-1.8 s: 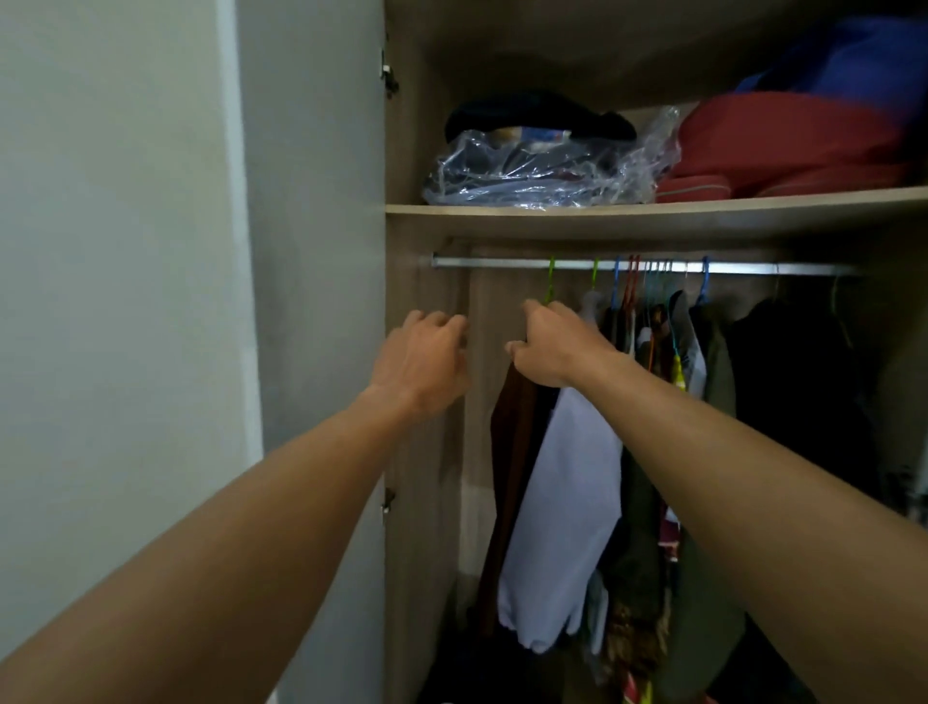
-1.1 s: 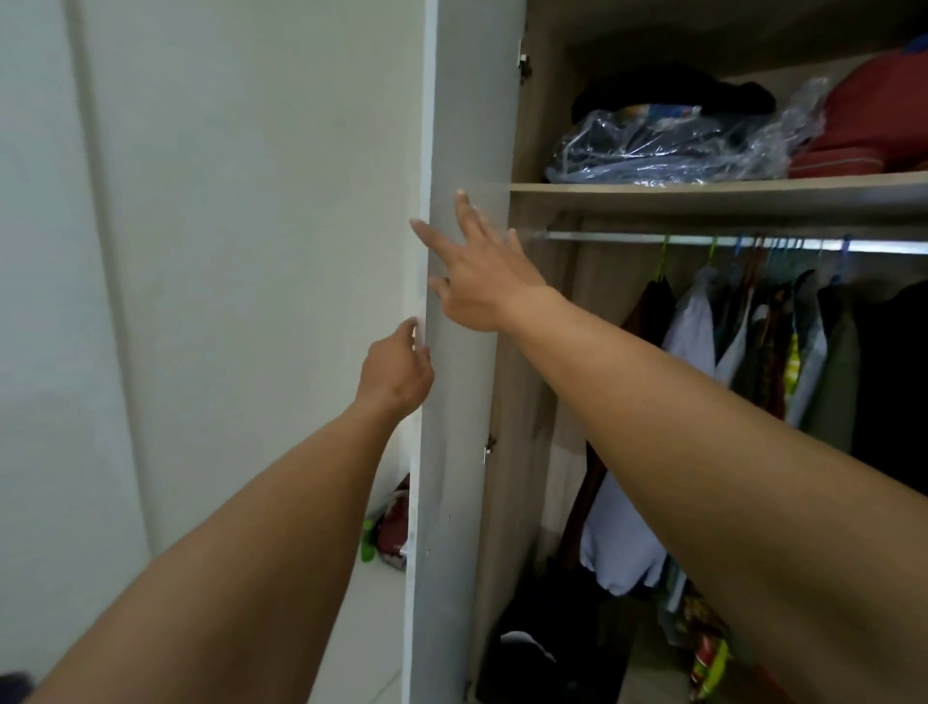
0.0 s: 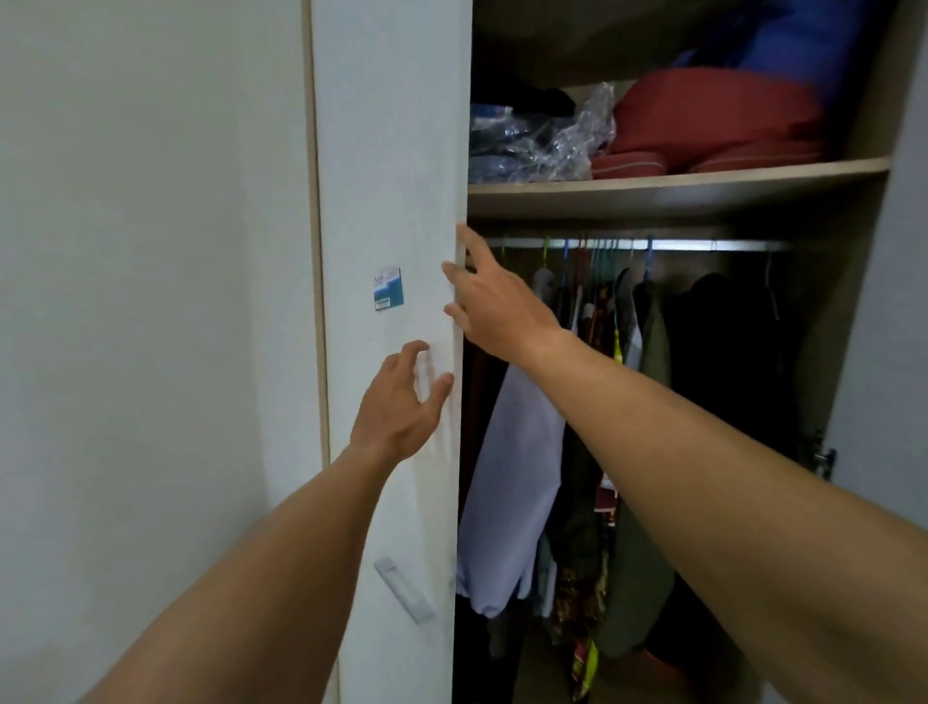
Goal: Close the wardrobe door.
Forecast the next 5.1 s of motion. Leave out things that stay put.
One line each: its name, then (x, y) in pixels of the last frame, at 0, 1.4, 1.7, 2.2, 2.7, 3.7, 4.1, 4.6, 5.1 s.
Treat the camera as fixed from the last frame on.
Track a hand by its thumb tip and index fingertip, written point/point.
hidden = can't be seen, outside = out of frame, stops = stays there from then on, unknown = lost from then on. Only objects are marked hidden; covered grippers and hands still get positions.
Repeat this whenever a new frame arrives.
white wardrobe door with blue sticker: (392, 341) (416, 319) (420, 334) stops
mirrored wardrobe door: (887, 348) (887, 348) (887, 348) (887, 348) outside (692, 365) (682, 367) (682, 384) (665, 415)
left hand: (451, 369)/(425, 340) (525, 363)/(525, 321) (663, 358)/(674, 312) outside outside (591, 288)/(565, 224) (565, 364)/(578, 301) (577, 366)/(576, 321) (649, 399)/(653, 351)
right hand: (450, 306)/(449, 278) (577, 310)/(562, 266) (753, 325)/(747, 273) outside outside (702, 376)/(700, 292) (678, 387)/(658, 307) (692, 380)/(660, 318) (768, 412)/(742, 352)

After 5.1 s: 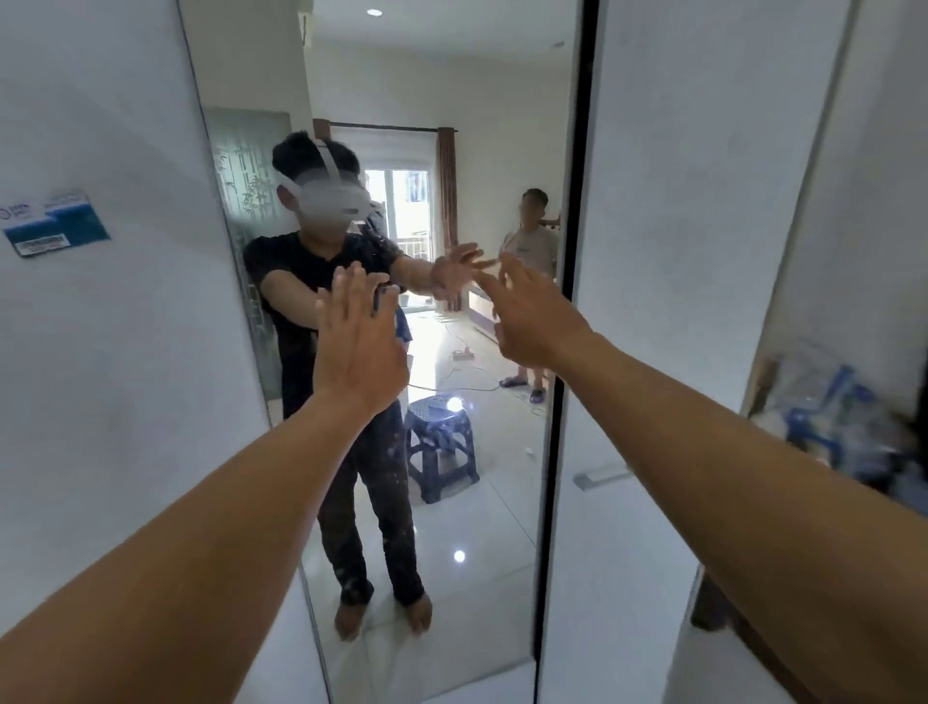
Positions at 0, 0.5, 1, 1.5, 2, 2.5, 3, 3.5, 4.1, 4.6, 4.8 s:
mirrored wardrobe door: (420, 348) (430, 397) stops
plain white wardrobe door: (674, 305) (674, 305) (674, 305) (751, 410) (831, 408) outside outside outside outside outside outside
left hand: (395, 339)/(388, 282) (570, 422)/(570, 378) (587, 418)/(573, 375) (593, 398)/(581, 389) (681, 436)/(668, 434) (882, 477)/(860, 460) outside outside outside outside outside
right hand: (504, 327)/(474, 269) (658, 419)/(635, 375) (631, 498)/(610, 466) (642, 515)/(621, 491) (755, 487)/(727, 447) outside outside outside outside outside outside

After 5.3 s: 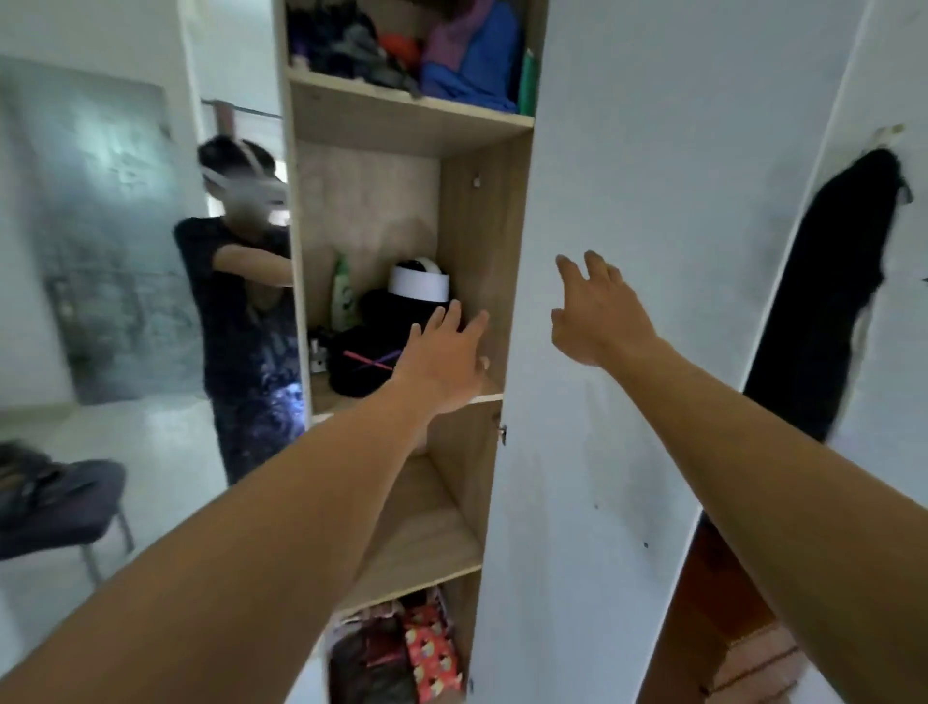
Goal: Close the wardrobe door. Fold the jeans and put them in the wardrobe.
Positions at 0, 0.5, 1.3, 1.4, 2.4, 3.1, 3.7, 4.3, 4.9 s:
left hand: (483, 354)/(481, 307) outside unknown
right hand: (564, 315)/(569, 259) outside unknown

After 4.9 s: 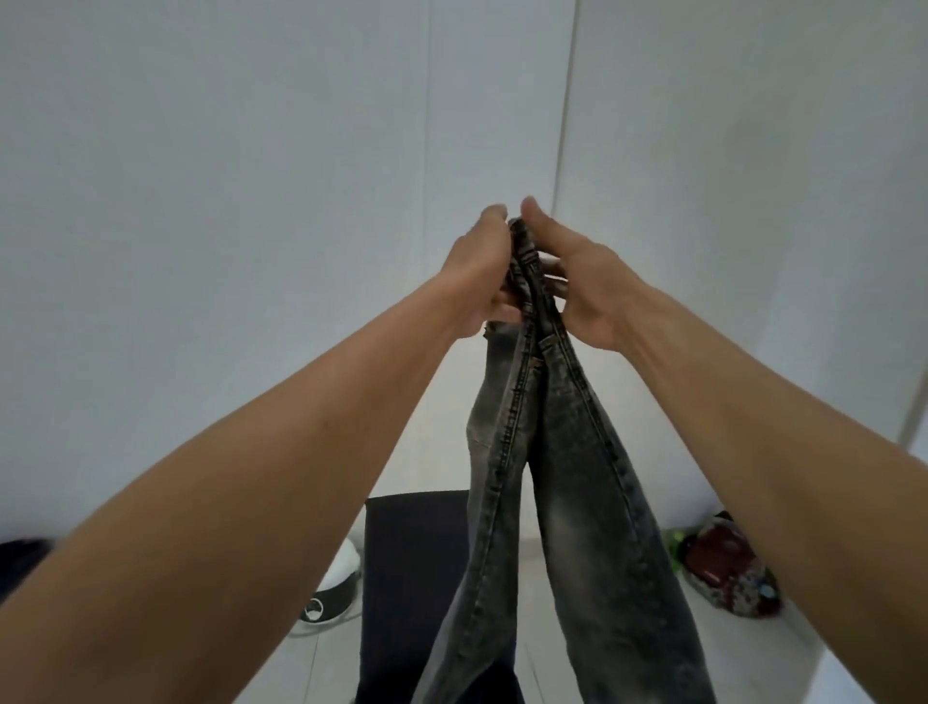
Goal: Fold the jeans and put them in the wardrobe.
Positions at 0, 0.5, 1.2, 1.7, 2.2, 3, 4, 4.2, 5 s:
dark gray jeans: (544, 479) (562, 474) (495, 477) (480, 500) (496, 557) (561, 595) (610, 587) (606, 578) (594, 556)
left hand: (509, 217)/(538, 263) (537, 259)/(450, 252) (495, 231)/(483, 220) (465, 281)/(448, 295) (449, 331)/(445, 382) (447, 316)/(457, 340) (508, 325)/(508, 344) (490, 326)/(498, 329) (476, 350)/(478, 328)
right hand: (519, 213)/(501, 255) (620, 259)/(595, 218) (574, 296)/(557, 299) (547, 308)/(518, 325) (546, 334)/(533, 342) (564, 354)/(541, 349) (581, 324)/(566, 334) (588, 321)/(565, 334) (560, 315)/(563, 311)

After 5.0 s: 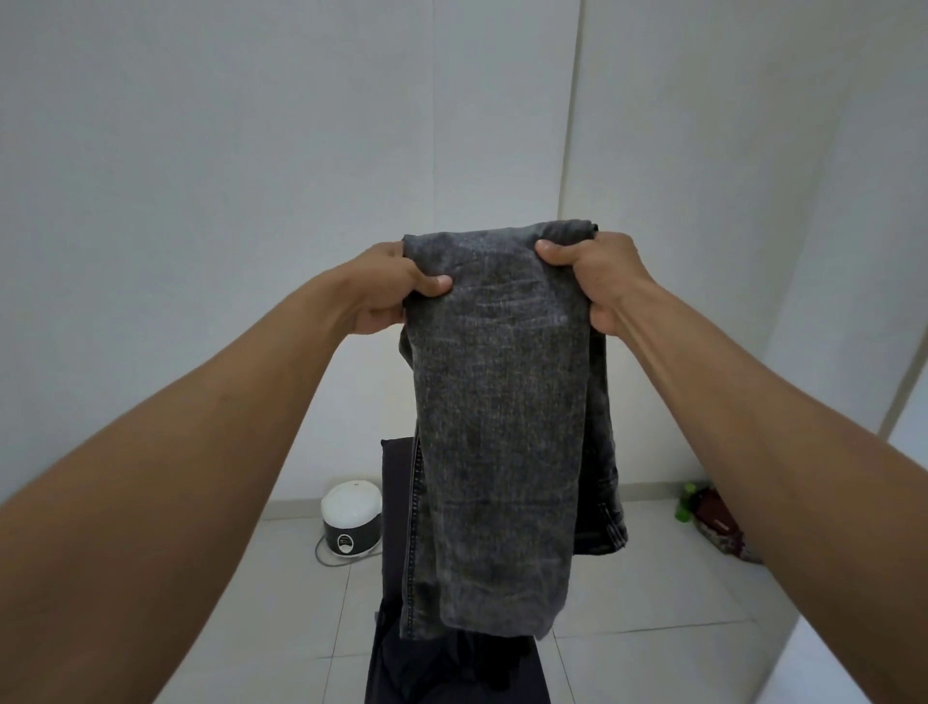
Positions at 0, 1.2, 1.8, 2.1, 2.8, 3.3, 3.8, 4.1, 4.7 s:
dark gray jeans: (503, 421) (508, 395) (496, 381) (499, 399) (482, 521) (462, 671) outside outside outside
left hand: (452, 288)/(456, 271) (451, 286)/(455, 231) (441, 255)/(428, 211) (453, 298)/(371, 254) (442, 445)/(439, 453) (430, 570)/(434, 585) (433, 639)/(429, 661) (426, 623)/(420, 639) (423, 648)/(423, 629)
right hand: (526, 256)/(533, 254) (554, 246)/(550, 238) (537, 277)/(554, 210) (549, 297)/(563, 238) (521, 415)/(519, 404) (500, 573)/(502, 550) (488, 640)/(492, 628) (481, 636)/(487, 623) (480, 644)/(486, 620)

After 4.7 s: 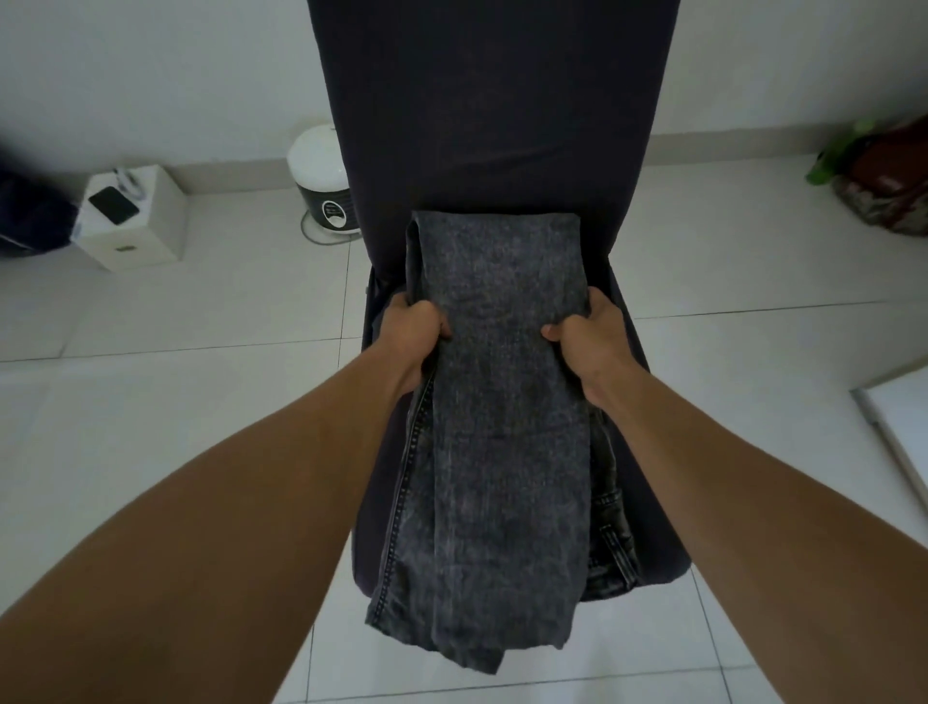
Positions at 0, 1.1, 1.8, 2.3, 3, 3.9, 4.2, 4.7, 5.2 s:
dark gray jeans: (505, 428) (508, 436) (515, 436) (506, 522) (514, 530) (506, 521) (504, 527) (509, 532) (549, 562)
left hand: (441, 337)/(441, 308) (437, 424)/(439, 385) (515, 484)/(501, 427) (482, 555)/(439, 493) (420, 522)/(428, 527) (377, 420)/(421, 440) (462, 477)/(367, 423) (479, 518)/(434, 505) (493, 577)/(489, 545)
right hand: (552, 331)/(562, 294) (570, 392)/(569, 383) (560, 365)/(545, 324) (566, 455)/(547, 428) (604, 455)/(574, 500) (568, 548)/(595, 505) (553, 489)/(635, 460) (557, 507)/(604, 495) (640, 562)/(621, 515)

